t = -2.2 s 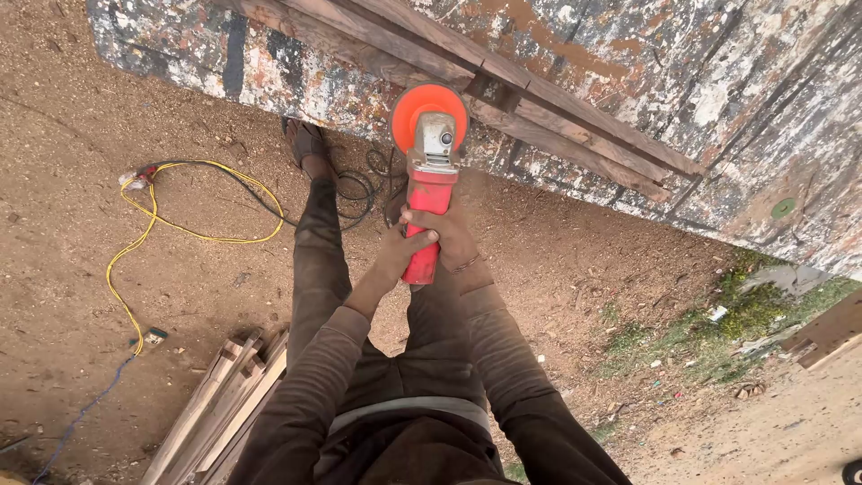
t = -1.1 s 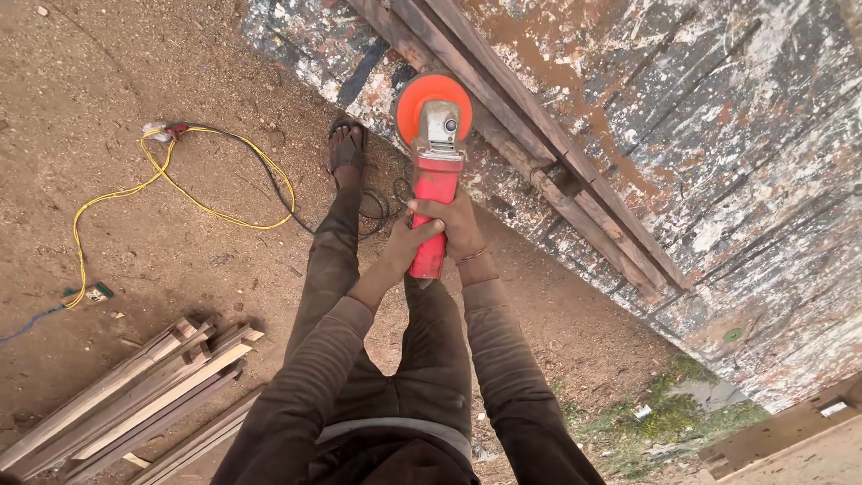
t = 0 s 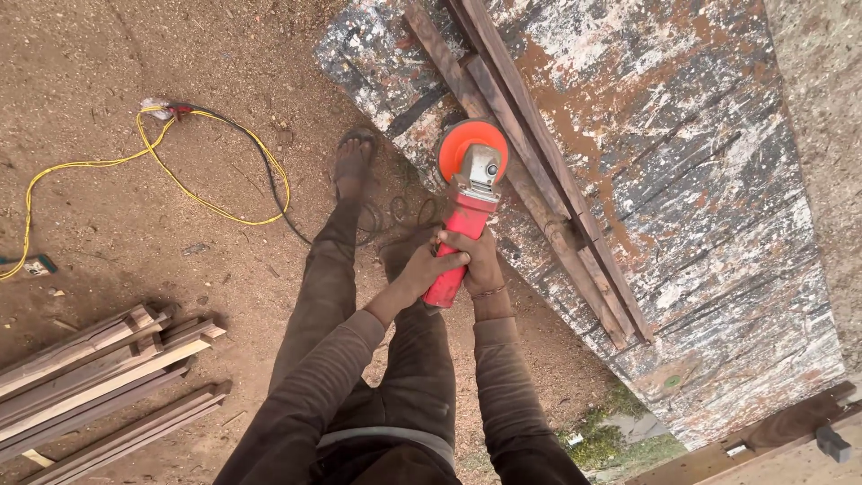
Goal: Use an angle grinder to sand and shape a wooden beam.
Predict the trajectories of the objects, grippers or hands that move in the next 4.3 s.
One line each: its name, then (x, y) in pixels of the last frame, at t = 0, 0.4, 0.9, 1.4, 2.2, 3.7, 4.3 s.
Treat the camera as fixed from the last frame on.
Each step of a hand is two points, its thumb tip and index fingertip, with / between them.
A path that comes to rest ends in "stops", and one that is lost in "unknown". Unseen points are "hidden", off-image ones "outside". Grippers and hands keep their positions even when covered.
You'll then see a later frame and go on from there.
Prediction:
red angle grinder with orange disc: (471, 206) (437, 123) (442, 149) (469, 222) (610, 397) (652, 370) (594, 298)
left hand: (463, 256)/(460, 244) (436, 181)/(434, 172) (443, 202)/(445, 198) (463, 269)/(461, 256) (557, 404)/(530, 381) (630, 265)/(632, 255) (575, 346)/(555, 319)
right hand: (446, 235)/(448, 218) (413, 160)/(419, 141) (415, 180)/(418, 165) (446, 251)/(452, 231) (593, 396)/(588, 389) (634, 379)/(624, 361) (583, 311)/(574, 295)

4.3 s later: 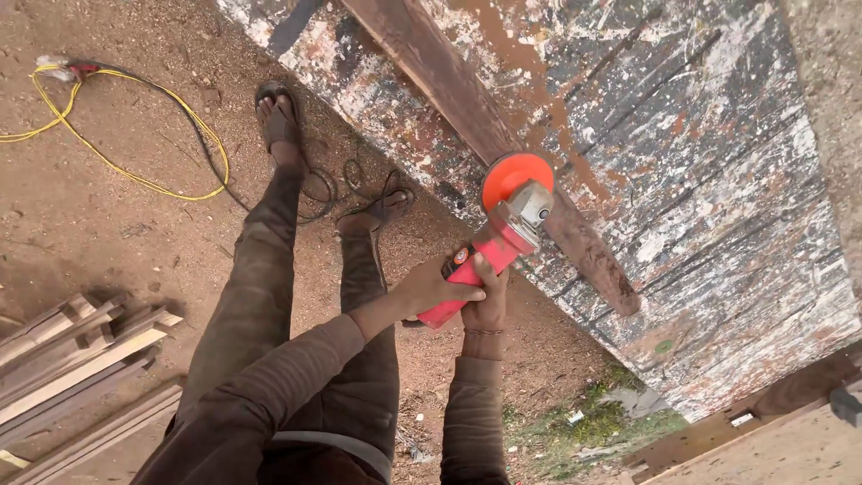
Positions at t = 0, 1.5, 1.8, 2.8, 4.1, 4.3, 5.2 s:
red angle grinder with orange disc: (500, 242) (359, 76) (362, 46) (409, 154) (430, 187) (370, 133) (331, 85)
left hand: (478, 298)/(467, 271) (350, 149)/(362, 147) (355, 131)/(362, 136) (384, 215)/(382, 207) (394, 233)/(386, 220) (337, 187)/(336, 185) (306, 146)/(314, 141)
right hand: (480, 257)/(476, 240) (324, 92)/(335, 80) (319, 61)/(325, 56) (379, 163)/(379, 153) (405, 190)/(405, 175) (336, 137)/(351, 121) (285, 85)/(303, 72)

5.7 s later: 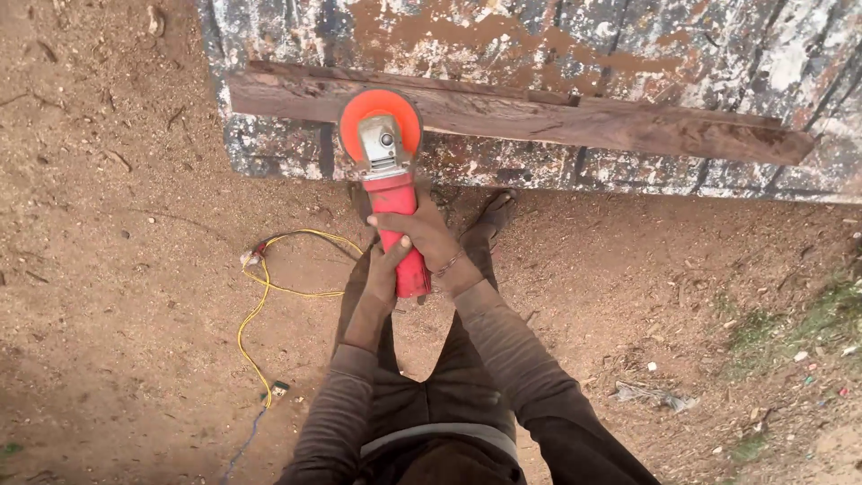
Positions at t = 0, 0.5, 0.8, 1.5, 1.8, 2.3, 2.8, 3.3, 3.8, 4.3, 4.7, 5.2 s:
red angle grinder with orange disc: (391, 187) (649, 189) (568, 158) (609, 188) (673, 184) (648, 228) (679, 247) (705, 257) (681, 244) (550, 193) (575, 204) (677, 200)
left hand: (403, 238)/(408, 226) (619, 238)/(605, 235) (545, 210)/(538, 207) (589, 234)/(581, 226) (639, 225)/(619, 232) (624, 270)/(606, 263) (640, 286)/(621, 284) (671, 293)/(650, 288) (642, 284)/(625, 279) (531, 243)/(520, 241) (557, 252)/(546, 250) (649, 242)/(628, 237)
right hand: (372, 219)/(378, 186) (632, 205)/(625, 195) (559, 179)/(554, 167) (605, 208)/(599, 192) (676, 199)/(660, 193) (647, 247)/(635, 233) (686, 264)/(680, 246) (703, 265)/(691, 255) (682, 260)/(678, 247) (558, 217)/(553, 202) (588, 225)/(584, 206) (674, 210)/(667, 197)

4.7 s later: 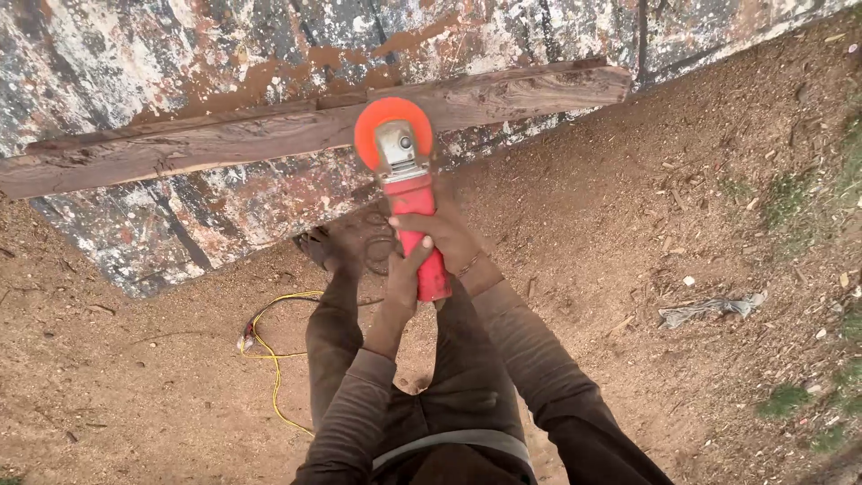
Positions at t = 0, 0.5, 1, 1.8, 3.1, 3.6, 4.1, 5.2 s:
red angle grinder with orange disc: (409, 193) (515, 145) (463, 179) (558, 180) (555, 191) (206, 198) (7, 228) (57, 195)
left hand: (426, 242)/(430, 240) (511, 198)/(504, 195) (474, 231)/(470, 219) (569, 231)/(558, 223) (544, 242)/(520, 221) (224, 255)/(255, 240) (53, 263)/(87, 243) (101, 236)/(151, 232)
right hand: (397, 220)/(400, 197) (495, 163)/(491, 149) (453, 207)/(453, 187) (554, 207)/(553, 181) (535, 205)/(531, 192) (183, 231)/(186, 226) (5, 260)/(10, 246) (33, 224)/(41, 220)

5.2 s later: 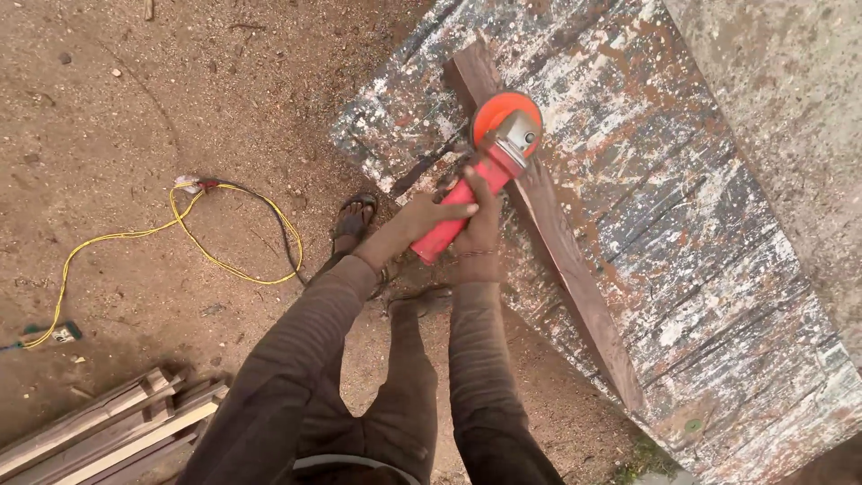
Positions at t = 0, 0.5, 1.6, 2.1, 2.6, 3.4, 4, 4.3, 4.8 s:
red angle grinder with orange disc: (490, 172) (503, 225) outside outside outside (569, 321) (472, 212) (432, 187) (433, 187)
notched wooden beam: (548, 229) (548, 229) (467, 224) (481, 223) (492, 233) (518, 167) stops
left hand: (468, 216)/(452, 222) (479, 265)/(465, 244) (496, 259)/(501, 237) (492, 288)/(533, 224) (511, 297)/(566, 239) (543, 362)/(536, 349) (461, 262)/(444, 225) (428, 237)/(426, 225) (426, 235)/(428, 229)
right hand: (471, 175)/(466, 171) (484, 232)/(484, 226) outside outside outside (551, 329)/(545, 318) (451, 229)/(457, 213) (403, 201)/(411, 187) (409, 201)/(413, 193)

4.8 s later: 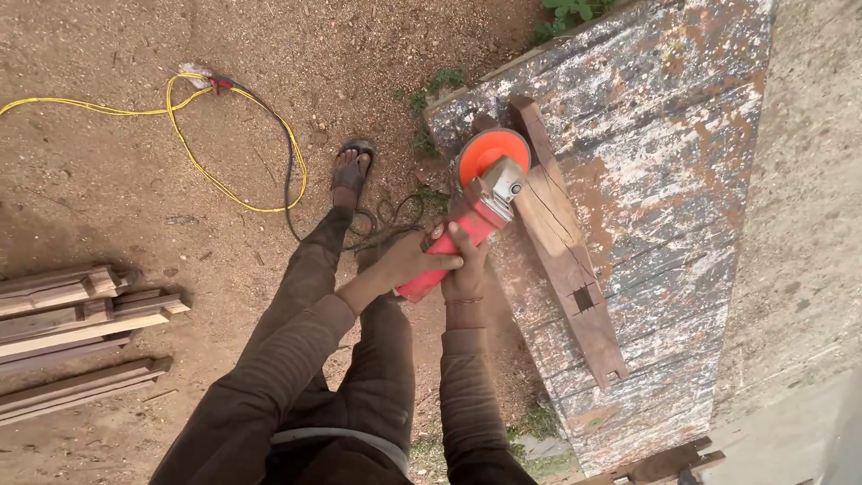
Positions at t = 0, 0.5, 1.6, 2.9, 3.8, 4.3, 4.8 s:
red angle grinder with orange disc: (477, 220) (477, 221) (515, 202) (531, 242) (542, 292) (504, 204) (549, 327)
left hand: (456, 264)/(445, 245) (456, 266)/(447, 249) (497, 246)/(481, 235) (509, 285)/(491, 269) (520, 324)/(499, 302) (485, 245)/(473, 225) (525, 348)/(508, 325)
right hand: (457, 231)/(458, 219) (457, 230)/(458, 217) (500, 205)/(494, 199) (521, 248)/(506, 238) (533, 292)/(521, 284) (490, 219)/(489, 207) (541, 325)/(534, 317)

